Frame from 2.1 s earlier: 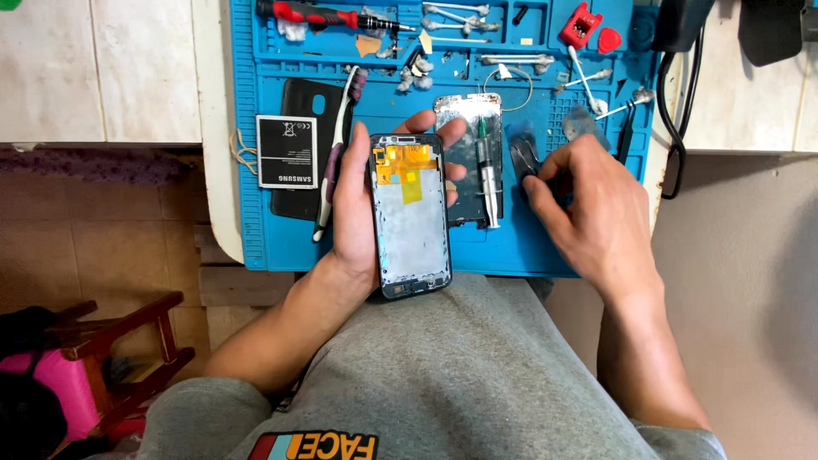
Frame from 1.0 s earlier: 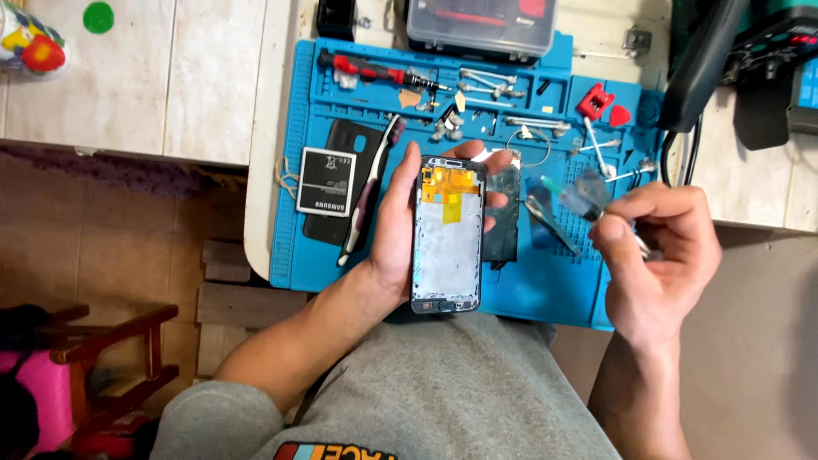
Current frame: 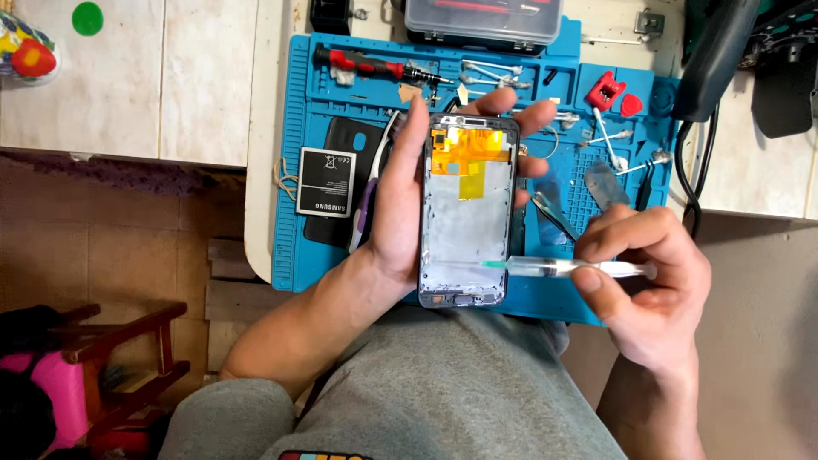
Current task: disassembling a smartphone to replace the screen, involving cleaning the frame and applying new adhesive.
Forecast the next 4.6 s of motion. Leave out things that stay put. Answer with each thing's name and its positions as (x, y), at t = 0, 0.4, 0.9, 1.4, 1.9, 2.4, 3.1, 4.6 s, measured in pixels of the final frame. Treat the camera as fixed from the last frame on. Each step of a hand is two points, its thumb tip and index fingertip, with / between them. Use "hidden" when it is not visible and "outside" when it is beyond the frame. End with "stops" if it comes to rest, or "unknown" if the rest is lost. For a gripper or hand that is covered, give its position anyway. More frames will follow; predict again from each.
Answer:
smartphone frame with orange flex cable: (468, 211) (468, 217) (469, 220) (474, 223) (476, 226) stops
left hand: (416, 98)/(512, 98) (419, 107)/(511, 109) (421, 112)/(513, 113) (430, 117)/(519, 118) (432, 120)/(524, 123) (436, 120)/(525, 124) (440, 122)/(531, 126) (437, 127)/(523, 133)
right hand: (580, 268)/(599, 259) (564, 278)/(588, 272) (570, 271)/(594, 267) (577, 261)/(602, 257) (581, 263)/(607, 259) (574, 267)/(599, 263) (583, 259)/(609, 258) (575, 284)/(599, 274)

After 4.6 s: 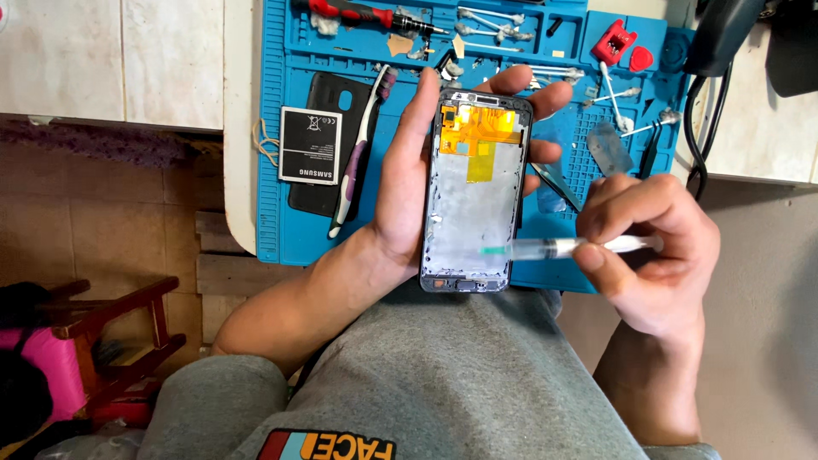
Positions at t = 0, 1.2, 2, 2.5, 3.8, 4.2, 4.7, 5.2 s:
smartphone frame with orange flex cable: (476, 192) (425, 177) (426, 185) (427, 187) (440, 189) stops
syringe with green needle hub: (571, 247) (589, 178) hidden hidden (584, 164) stops
translucent blue plastic strip: (551, 185) (551, 185) (551, 185) (557, 172) (479, 211) (479, 214) (526, 198) (550, 210)
left hand: (429, 74)/(526, 80) (366, 74)/(461, 69) (373, 83)/(463, 76) (378, 88)/(463, 84) (382, 89)/(464, 74) (378, 91)/(460, 74) (380, 92)/(464, 76) (388, 97)/(464, 84)
right hand: (578, 249)/(604, 238) (590, 194)/(627, 199) (561, 157)/(574, 135) (539, 170)/(570, 129) (491, 232)/(480, 183) (453, 246)/(489, 210) (516, 210)/(512, 223) (510, 216)/(495, 215)

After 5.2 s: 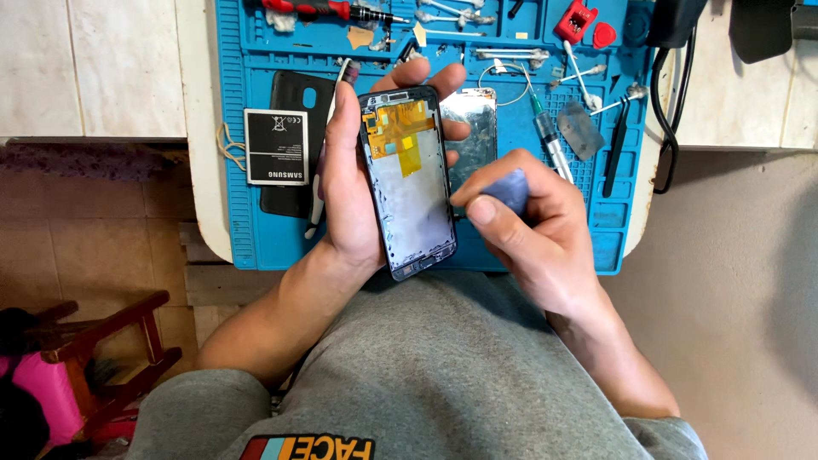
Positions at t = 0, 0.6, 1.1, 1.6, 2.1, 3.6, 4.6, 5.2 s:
smartphone frame with orange flex cable: (408, 183) (411, 186) (409, 186) (408, 187) (408, 188) (406, 194) (412, 206) (399, 202)
translucent blue plastic strip: (506, 193) (510, 176) (523, 155) (509, 159) (497, 252) (498, 173) (472, 200) (453, 196)
left hand: (344, 89)/(422, 71) (352, 95)/(429, 77) (347, 92)/(426, 77) (346, 90)/(426, 76) (346, 92)/(427, 76) (347, 102)/(429, 85) (365, 116)/(436, 106) (343, 115)/(417, 100)
right hand: (475, 203)/(463, 202) (494, 179)/(495, 195) (514, 168)/(506, 169) (492, 169)/(485, 161) (446, 224)/(458, 219) (482, 200)/(494, 131) (481, 182)/(474, 194) (466, 192)/(476, 181)

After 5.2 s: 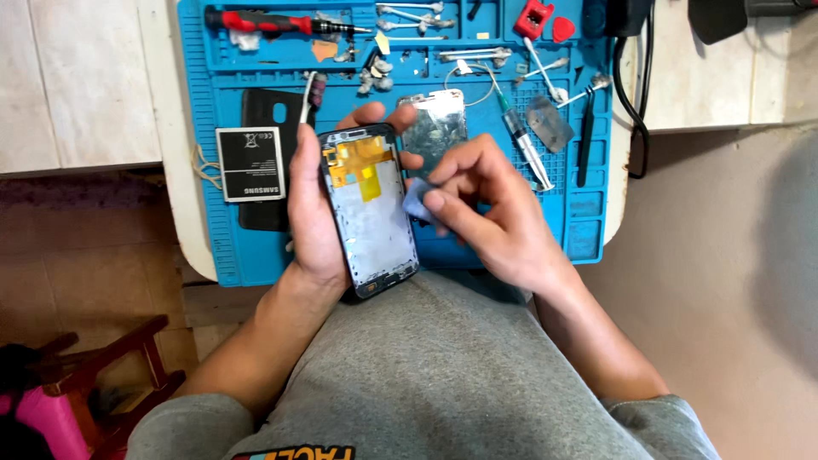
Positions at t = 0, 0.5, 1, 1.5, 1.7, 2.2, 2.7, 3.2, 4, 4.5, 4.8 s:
smartphone frame with orange flex cable: (369, 211) (377, 211) (376, 213) (373, 203) (366, 203) (361, 198) (366, 198) (369, 198) (374, 196) (389, 203) (390, 206)
translucent blue plastic strip: (422, 201) (519, 203) stops
thin gray pry sheet: (550, 125) (554, 126) (568, 132) (437, 206) (396, 239) (381, 247) (381, 243) (383, 241) (388, 241) (396, 240) (392, 229)
left hand: (306, 130)/(378, 111) (314, 133)/(388, 115) (314, 133)/(388, 114) (298, 122)/(371, 92) (287, 128)/(361, 91) (279, 135)/(346, 94) (292, 132)/(352, 101) (301, 130)/(360, 105) (303, 125)/(365, 102) (322, 119)/(386, 103) (325, 118)/(389, 108)
right hand: (432, 196)/(441, 185) (560, 117)/(568, 113) (538, 131)/(559, 124) (434, 215)/(446, 229) (392, 237)/(423, 253) (378, 248)/(416, 265) (376, 243)/(410, 263) (379, 242)/(409, 262) (388, 237)/(421, 259) (406, 231)/(426, 240) (389, 222)/(420, 234)

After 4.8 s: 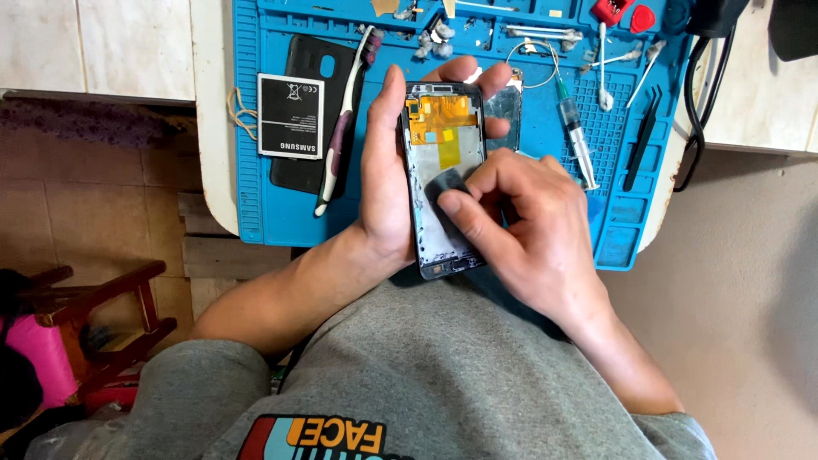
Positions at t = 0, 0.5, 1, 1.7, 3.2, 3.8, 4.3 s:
smartphone frame with orange flex cable: (447, 179) (434, 187) (435, 204) (409, 186) (397, 184) stops
thin gray pry sheet: (449, 204) (495, 165) (519, 61) (459, 34) (423, 26) (421, 29) (420, 34)
silver curved tweezers: (549, 168) (549, 168) (549, 168) (549, 168) outside stops
left hand: (395, 72)/(466, 70) (381, 83)/(453, 80) (399, 104)/(486, 93) (371, 98)/(446, 62) (357, 92)/(425, 58) (351, 88)/(423, 58) (348, 86)/(421, 58)
right hand: (445, 196)/(474, 213) (499, 149)/(492, 155) (525, 45)/(544, 61) (556, 138)/(582, 132) outside outside outside

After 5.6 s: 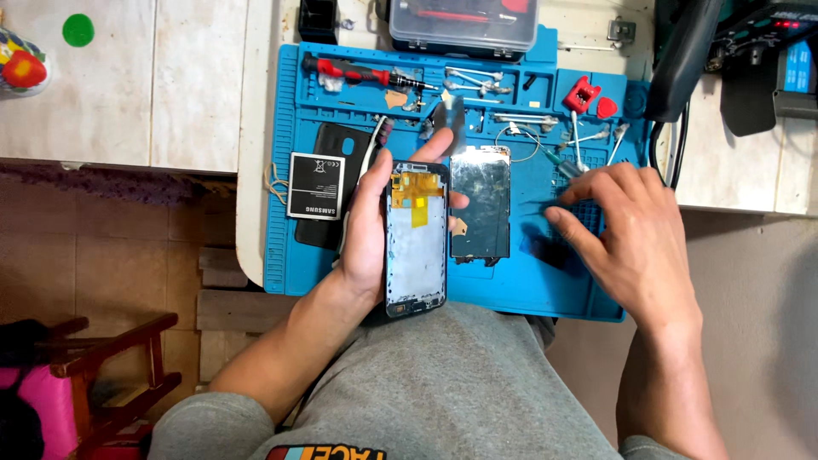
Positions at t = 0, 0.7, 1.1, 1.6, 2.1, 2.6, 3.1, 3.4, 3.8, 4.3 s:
smartphone frame with orange flex cable: (417, 239) (444, 237) (451, 248) (472, 263) (442, 235) (445, 229) stops
thin gray pry sheet: (447, 123) (499, 126) (510, 138) (540, 146) (525, 184) (450, 240) (441, 246) (446, 247) (444, 245) (441, 251)
left hand: (382, 155)/(448, 136) (416, 148)/(492, 136) (428, 159)/(501, 149) (462, 202)/(529, 170) (404, 150)/(475, 136) (402, 146)/(469, 131) (398, 150)/(459, 134) (397, 153)/(455, 138) stops
right hand: (551, 212)/(569, 201) (507, 334)/(490, 373) (514, 279)/(503, 313) (561, 151)/(559, 145) (541, 175)/(547, 184) (463, 239)/(467, 223) (449, 255)/(445, 224) (443, 258)/(445, 228) (442, 254)/(446, 226) (437, 261)/(437, 234)

